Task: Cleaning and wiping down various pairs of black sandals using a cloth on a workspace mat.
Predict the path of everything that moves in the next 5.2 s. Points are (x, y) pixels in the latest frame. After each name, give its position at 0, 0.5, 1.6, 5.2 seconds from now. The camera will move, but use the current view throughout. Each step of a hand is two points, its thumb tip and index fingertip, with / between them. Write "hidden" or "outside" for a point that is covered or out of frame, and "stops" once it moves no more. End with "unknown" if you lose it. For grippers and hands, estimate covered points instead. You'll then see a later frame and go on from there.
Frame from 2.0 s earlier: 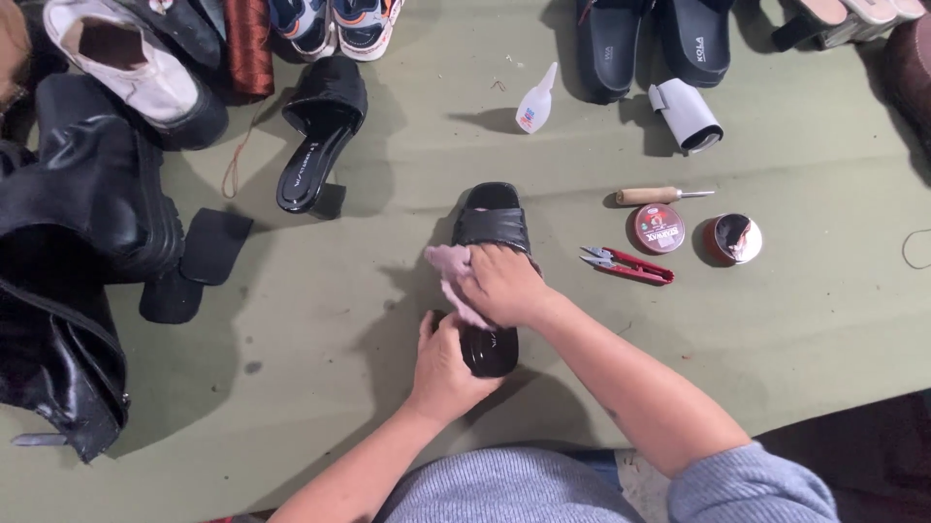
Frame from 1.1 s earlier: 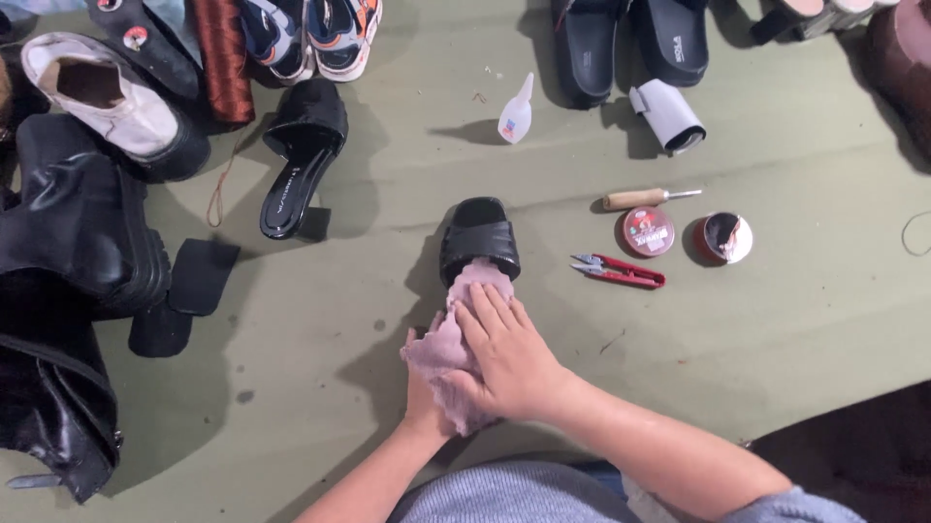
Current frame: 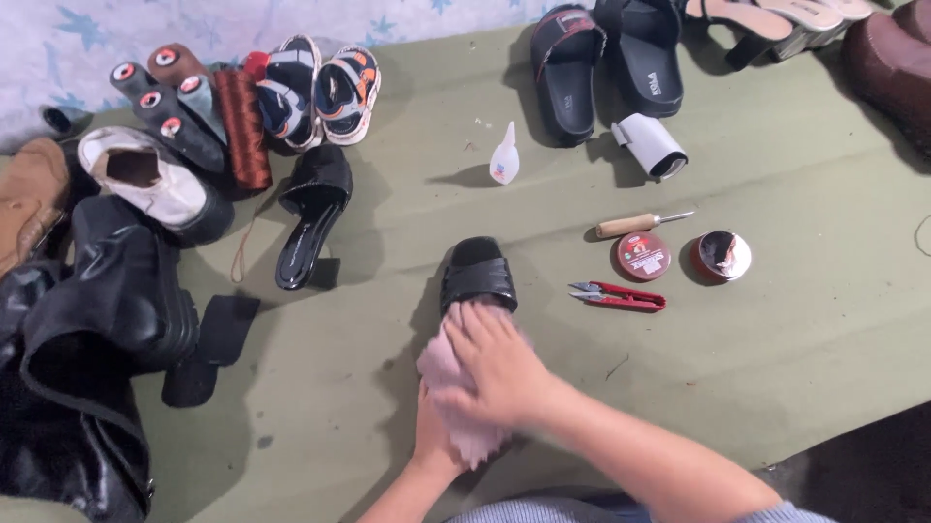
pink cloth: (463, 381) (451, 355) (447, 348) (460, 394)
left hand: (503, 412)/(478, 355) (502, 415)/(477, 356) (497, 408)/(489, 354) (474, 480)/(460, 446)
right hand: (437, 396)/(447, 323) (432, 351)/(467, 328) (432, 349)/(461, 320) (445, 384)/(445, 338)

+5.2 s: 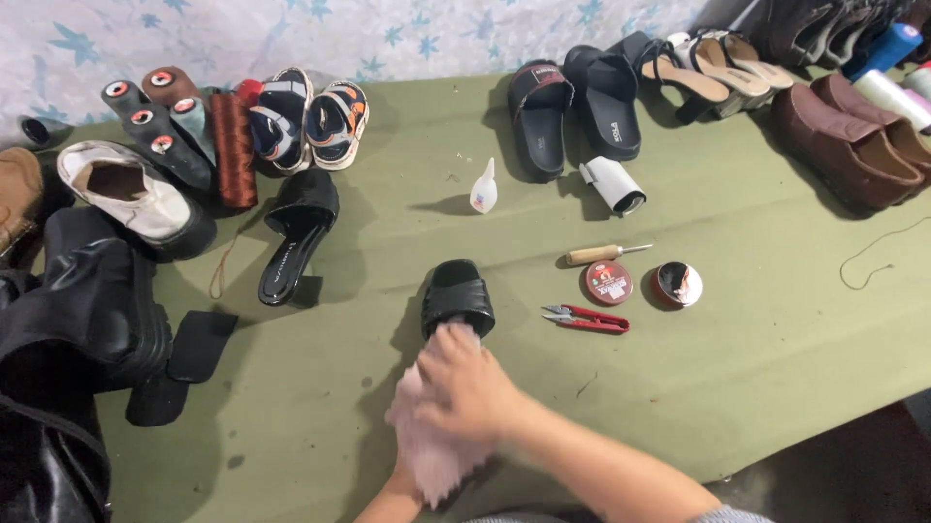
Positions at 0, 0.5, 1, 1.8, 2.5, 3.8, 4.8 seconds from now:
black heeled sandal: (455, 341) (454, 354) (437, 334) (431, 336) (430, 334) (423, 328) (415, 340)
pink cloth: (436, 421) (451, 443) (556, 309) (426, 325) (434, 313) (428, 318) (454, 287)
left hand: (446, 519)/(432, 483) (446, 417)/(432, 387) (409, 395)/(396, 368) (397, 371)/(386, 367) (393, 371)/(384, 365) (379, 363)/(379, 358) (374, 362)/(378, 362)
right hand: (422, 411)/(423, 366) (457, 431)/(441, 404) (578, 294)/(559, 279) (429, 346)/(414, 329) (430, 322)/(411, 335) (431, 344)/(402, 329) (466, 310)/(436, 296)

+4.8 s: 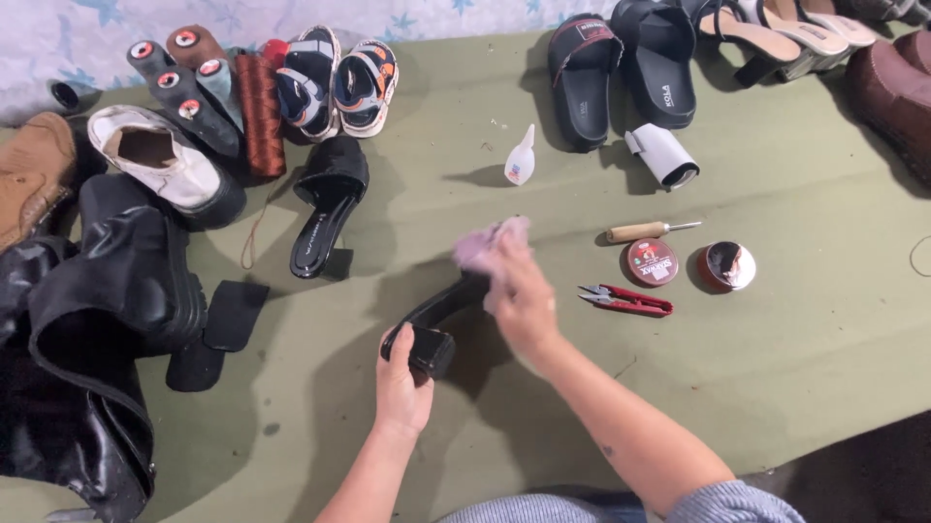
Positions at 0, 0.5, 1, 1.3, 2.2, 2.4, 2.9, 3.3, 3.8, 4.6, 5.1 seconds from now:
black heeled sandal: (448, 305) (449, 292) (450, 298) (454, 293) (459, 293) (459, 285) (462, 284) (463, 284) (484, 305) (479, 296) (467, 291)
pink cloth: (490, 251) (459, 290) (465, 224) (433, 295) (424, 280) (426, 338) (429, 333) (419, 360) (486, 262) (444, 393) (444, 346)
left hand: (407, 327)/(411, 327) (410, 320)/(412, 323) (458, 369)/(440, 333) (460, 365)/(430, 325) (467, 367)/(428, 320) (450, 365)/(429, 316) (454, 376)/(430, 332) (436, 343)/(427, 318) (454, 350)/(459, 337) (451, 360)/(440, 332) (476, 379)/(463, 336)
right hand: (503, 276)/(471, 261) (462, 305)/(450, 305) (470, 232)/(474, 219) (439, 299)/(447, 297) (429, 300)/(432, 271) (427, 378)/(423, 327) (425, 390)/(418, 324) (421, 391)/(412, 377) (478, 273)/(475, 269) (464, 406)/(443, 387) (432, 377)/(414, 360)

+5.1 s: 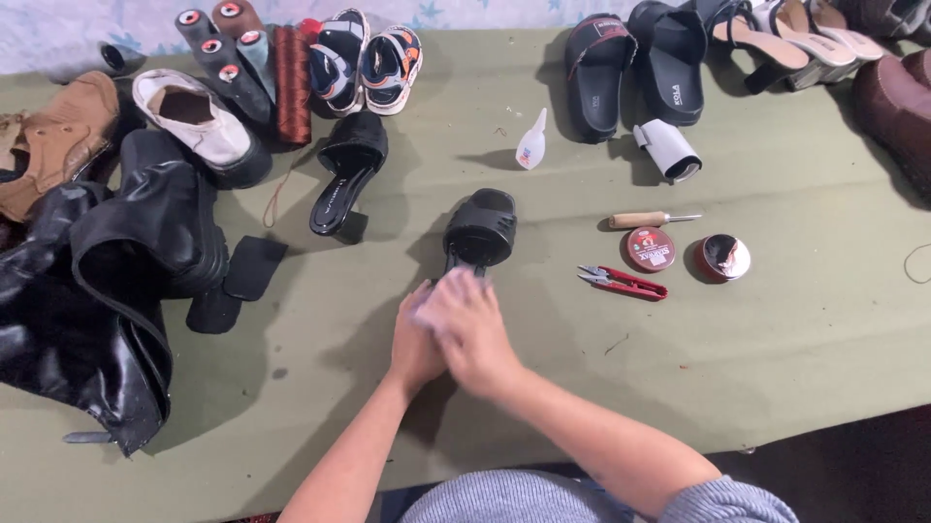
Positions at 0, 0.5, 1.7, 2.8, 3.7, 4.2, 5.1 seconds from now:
black heeled sandal: (470, 259) (464, 260) (468, 260) (465, 267) (467, 267) (466, 266) (442, 271)
pink cloth: (444, 301) (447, 281) (436, 263) (444, 247) (444, 268) (511, 351) (465, 199)
left hand: (471, 341)/(462, 300) (468, 339)/(449, 298) (472, 334)/(451, 299) (469, 339)/(444, 305) (472, 338)/(445, 310) (464, 348)/(435, 277) (443, 328)/(423, 289)
right hand: (431, 328)/(414, 312) (451, 309)/(449, 276) (413, 292)/(446, 244) (404, 251)/(455, 249) (421, 272)/(433, 238) (506, 322)/(479, 322) (467, 262)/(471, 240)

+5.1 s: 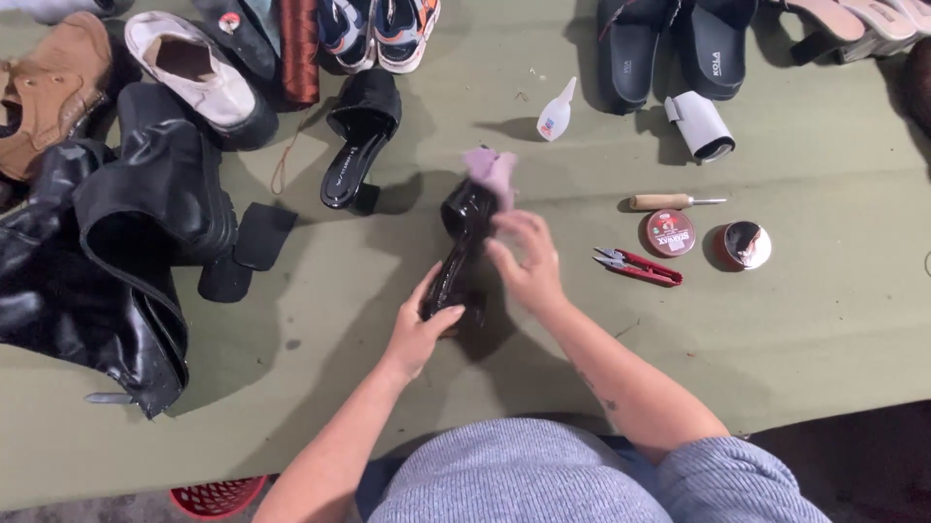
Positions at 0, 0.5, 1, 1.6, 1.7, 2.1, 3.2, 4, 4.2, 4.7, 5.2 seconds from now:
black heeled sandal: (463, 247) (470, 252) (474, 254) (466, 244) (467, 244) (458, 238) (285, 193) (306, 195) (312, 188) (321, 177) (326, 166)
black heeled sandal: (358, 138) (358, 138) (358, 138) (358, 138) (358, 138) (358, 138) (358, 138) (358, 138) (358, 138) (366, 139) (380, 150)
pink cloth: (492, 174) (539, 185) (548, 192) (465, 238) (454, 245) (489, 221) (473, 300) stops
left hand: (462, 307)/(442, 264) (449, 310)/(444, 270) (456, 301)/(448, 269) (431, 278)/(442, 296) (426, 272)/(442, 297) (406, 258)/(439, 296) (299, 245)/(262, 224) (343, 123)/(329, 155) (328, 104)/(331, 137) (353, 122)/(326, 149) (347, 129)/(336, 150)
right hand: (490, 241)/(496, 218) (521, 232)/(548, 180) (557, 195)/(560, 176) (496, 257)/(472, 230) (489, 259)/(464, 238) (508, 256)/(491, 228) (493, 321)/(479, 296) stops

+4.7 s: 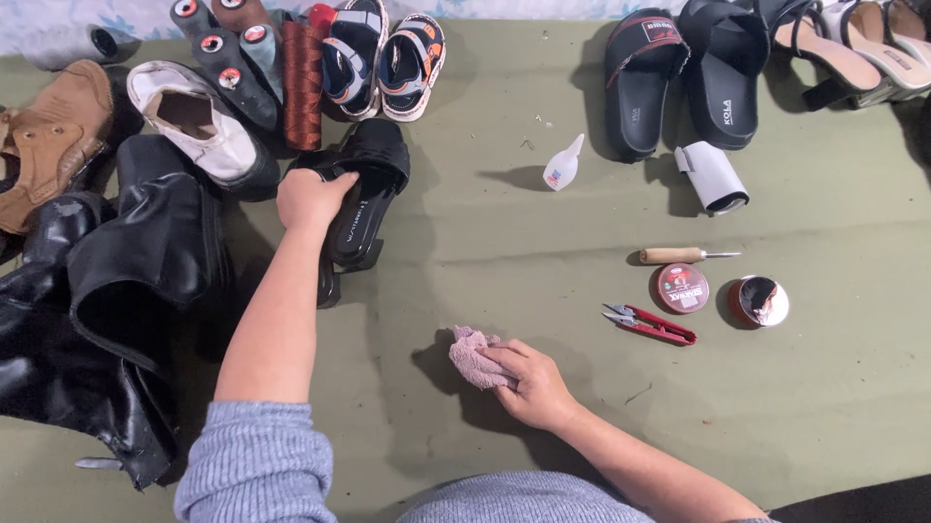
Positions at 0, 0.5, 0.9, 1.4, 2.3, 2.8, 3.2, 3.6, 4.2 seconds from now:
black heeled sandal: (320, 232) (324, 222) (387, 232) (379, 235) (433, 99) (474, 64) stops
black heeled sandal: (367, 193) (380, 206) (441, 211) (443, 211) (521, 55) (533, 59) stops
pink cloth: (479, 357) (474, 354) (475, 352) (480, 359) (496, 347) stops
left hand: (353, 175)/(326, 203) (347, 184)/(336, 202) (412, 181)/(405, 198) (350, 288)/(328, 263) (444, 197)/(443, 142) (498, 126)/(486, 84) (501, 126)/(479, 85) (502, 135)/(460, 93) (506, 142)/(453, 110)
right hand: (504, 383)/(481, 353) (500, 385)/(485, 355) (500, 382)/(485, 353) (501, 383)/(497, 342) (517, 109)/(519, 68) (546, 95)/(537, 69) (541, 96)/(537, 71) (675, 33)/(697, 22) (690, 108)/(722, 86)

